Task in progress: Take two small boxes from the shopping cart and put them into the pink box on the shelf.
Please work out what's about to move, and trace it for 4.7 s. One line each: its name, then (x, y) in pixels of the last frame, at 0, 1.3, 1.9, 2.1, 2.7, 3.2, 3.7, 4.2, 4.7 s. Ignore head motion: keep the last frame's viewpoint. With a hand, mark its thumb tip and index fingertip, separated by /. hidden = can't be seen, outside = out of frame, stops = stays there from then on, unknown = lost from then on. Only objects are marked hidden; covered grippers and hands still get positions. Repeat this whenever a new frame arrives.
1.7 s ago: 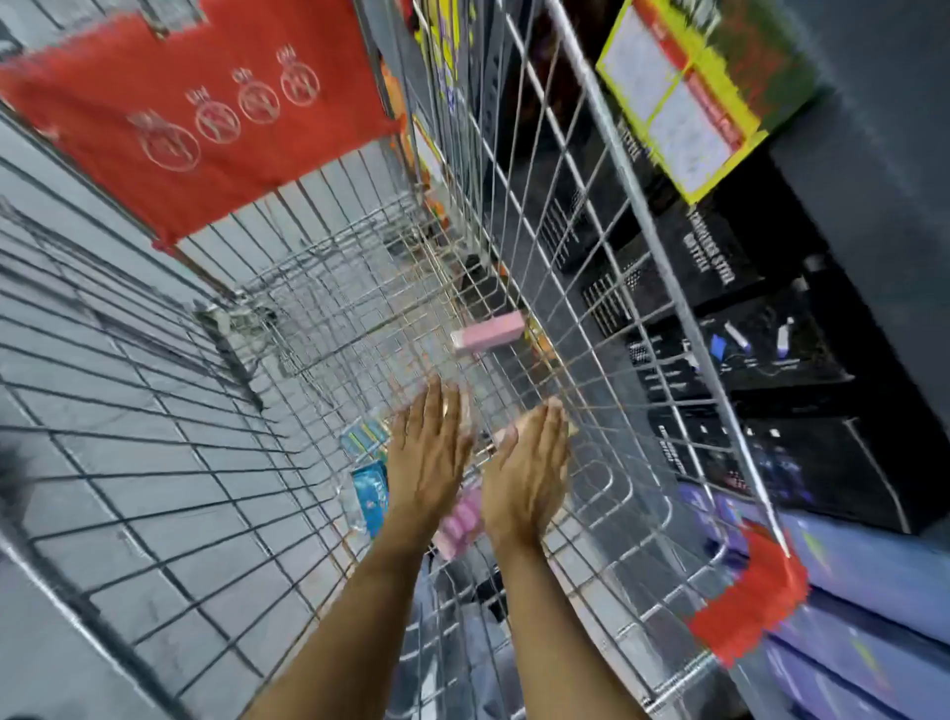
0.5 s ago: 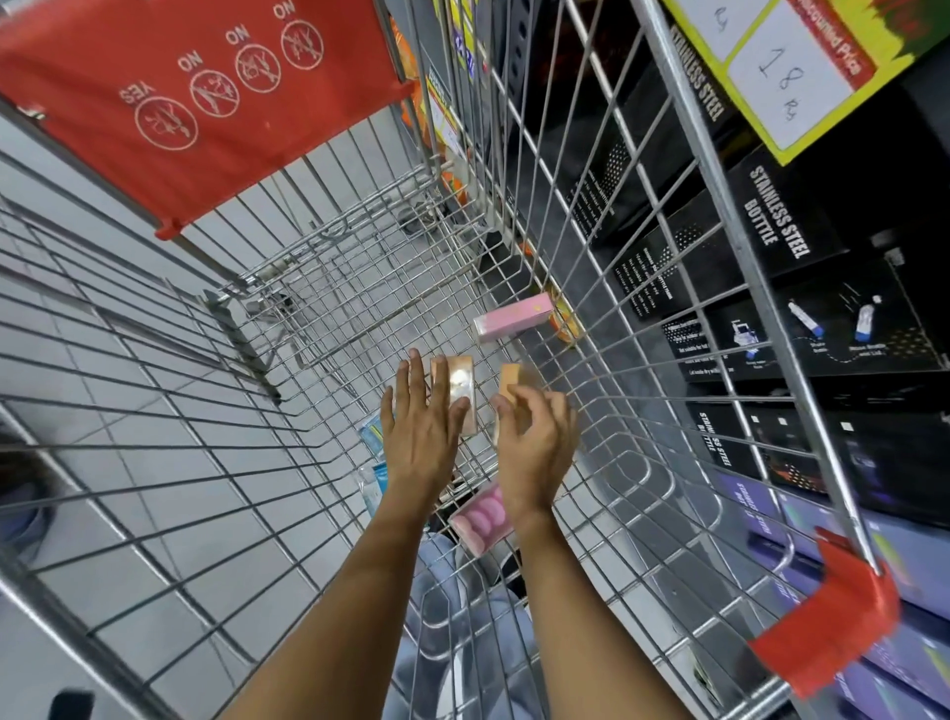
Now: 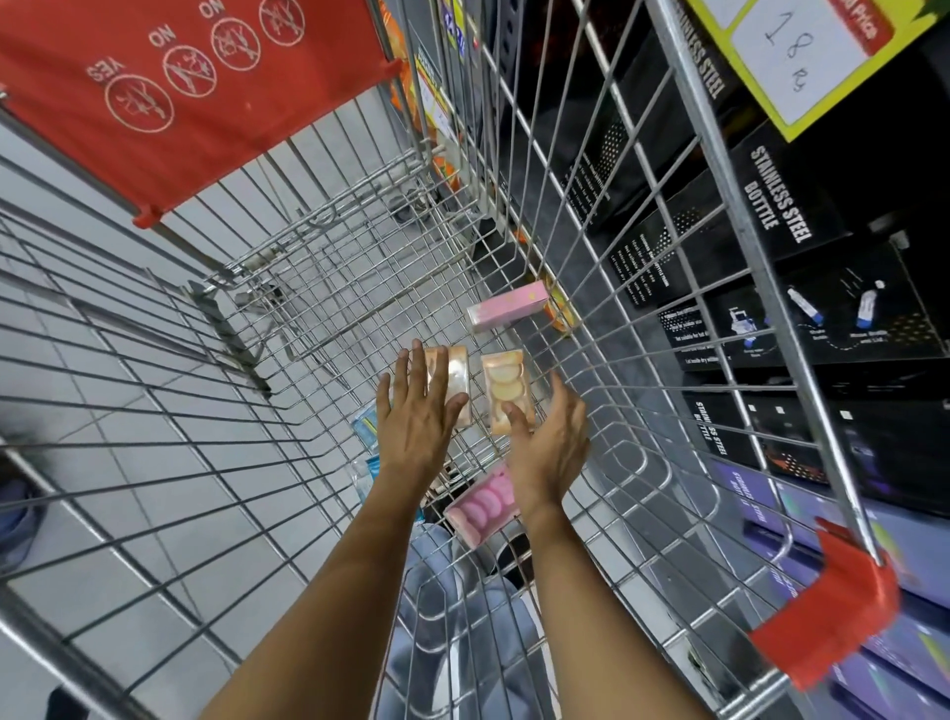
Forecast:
small orange box: (448, 386) (454, 319) hidden hidden outside outside outside stops
small orange box: (506, 390) (571, 334) hidden hidden outside outside outside stops
left hand: (460, 390)/(437, 344) (488, 374)/(434, 303) unknown
right hand: (509, 401)/(559, 371) (539, 390)/(597, 327) unknown

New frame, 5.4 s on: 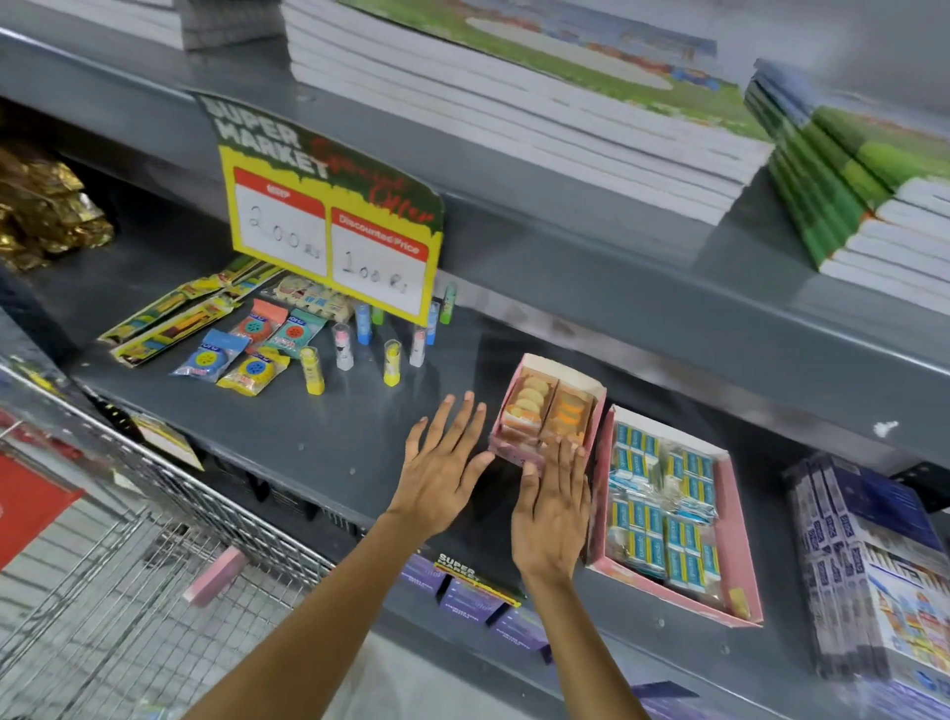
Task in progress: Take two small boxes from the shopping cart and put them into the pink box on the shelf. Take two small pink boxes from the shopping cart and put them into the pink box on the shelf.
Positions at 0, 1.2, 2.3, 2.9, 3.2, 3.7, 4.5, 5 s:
small pink box: (215, 576) (215, 576) (207, 617) (112, 604) (47, 532) (373, 389) (533, 397) (530, 403)
small pink box: (254, 717) (254, 717) (289, 625) (196, 562) (148, 465) (462, 384) (588, 429) (574, 416)
left hand: (483, 449)/(474, 403) (224, 632)/(225, 600) (233, 636)/(202, 611) (154, 606)/(96, 608) (105, 526)/(34, 523) (396, 418)/(361, 380) (496, 387)/(507, 380) (516, 418)/(511, 382)
right hand: (529, 466)/(560, 433) (220, 701)/(246, 666) (259, 653)/(278, 609) (179, 599)/(197, 553) (149, 505)/(161, 461) (432, 421)/(458, 399) (561, 435)/(583, 430) (575, 448)/(591, 413)

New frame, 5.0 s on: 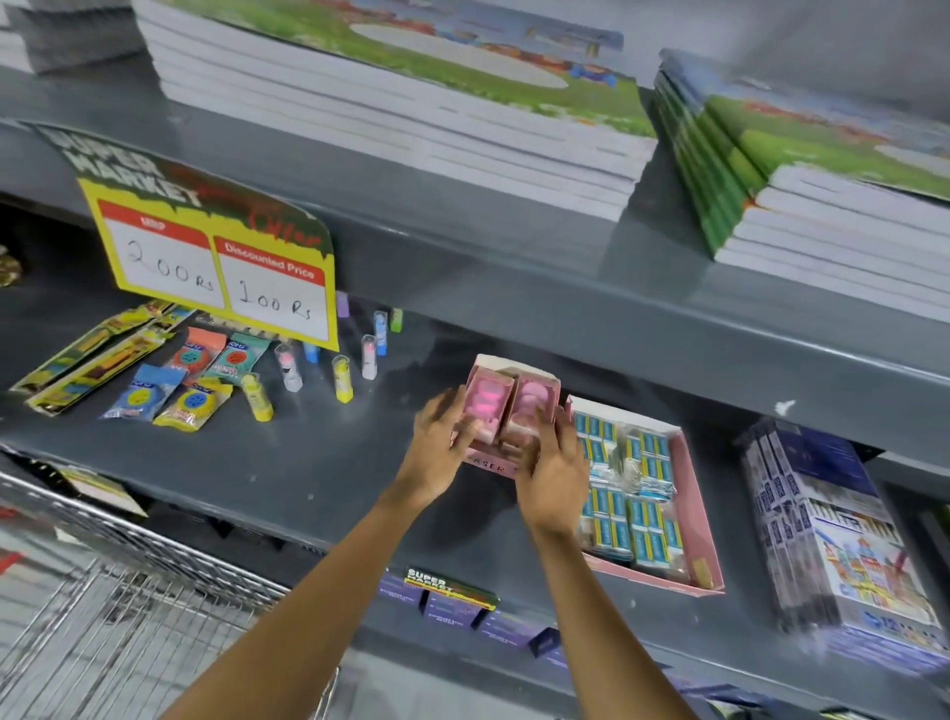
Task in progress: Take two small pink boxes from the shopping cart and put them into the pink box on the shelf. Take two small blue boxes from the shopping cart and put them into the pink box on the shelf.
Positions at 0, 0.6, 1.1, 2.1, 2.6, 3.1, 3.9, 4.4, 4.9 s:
small blue striped box: outside outside outside outside outside outside outside outside (112, 693)
small blue striped box: outside outside outside outside outside (230, 695) (241, 680) (237, 681) (195, 643)
left hand: (473, 420)/(465, 385) (479, 449)/(475, 400) (483, 445)/(477, 397) outside/(7, 715) outside outside outside (190, 719)/(123, 716) (156, 691)/(99, 668)
right hand: (533, 443)/(546, 407) (510, 458)/(541, 418) (515, 460)/(544, 419) (129, 719)/(145, 661) outside (221, 701)/(246, 656) (236, 702)/(240, 642) (230, 711)/(240, 646) (181, 679)/(203, 613)

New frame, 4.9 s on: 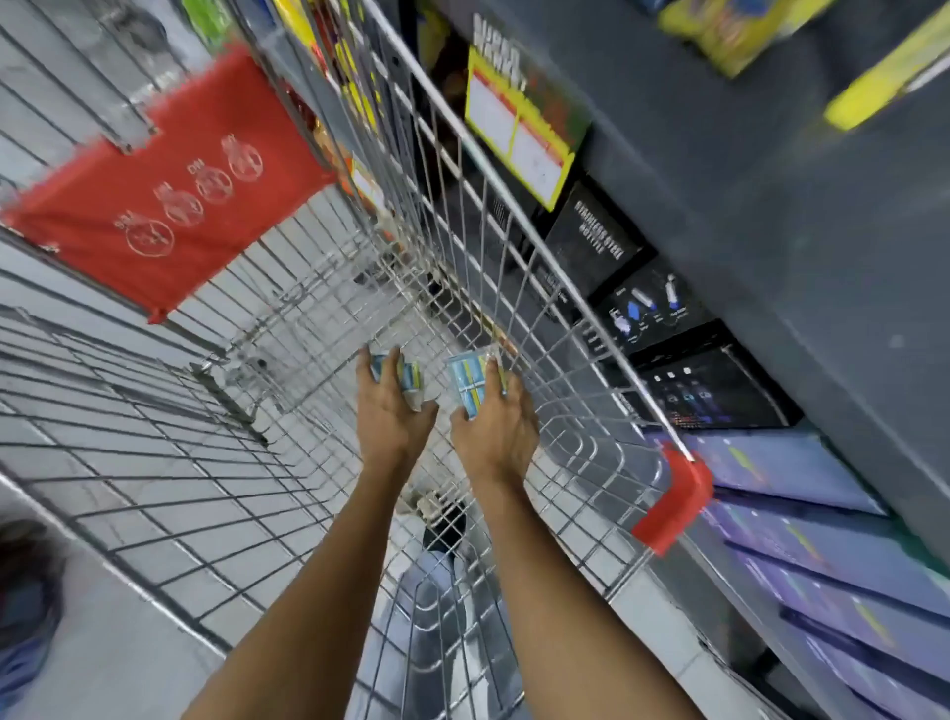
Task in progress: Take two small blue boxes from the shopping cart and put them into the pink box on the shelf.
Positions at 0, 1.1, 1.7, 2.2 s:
small blue striped box: (398, 377) outside outside outside
small blue striped box: (477, 379) outside outside outside
left hand: (435, 402)/(394, 347) outside outside outside
right hand: (459, 406)/(496, 355) outside outside outside

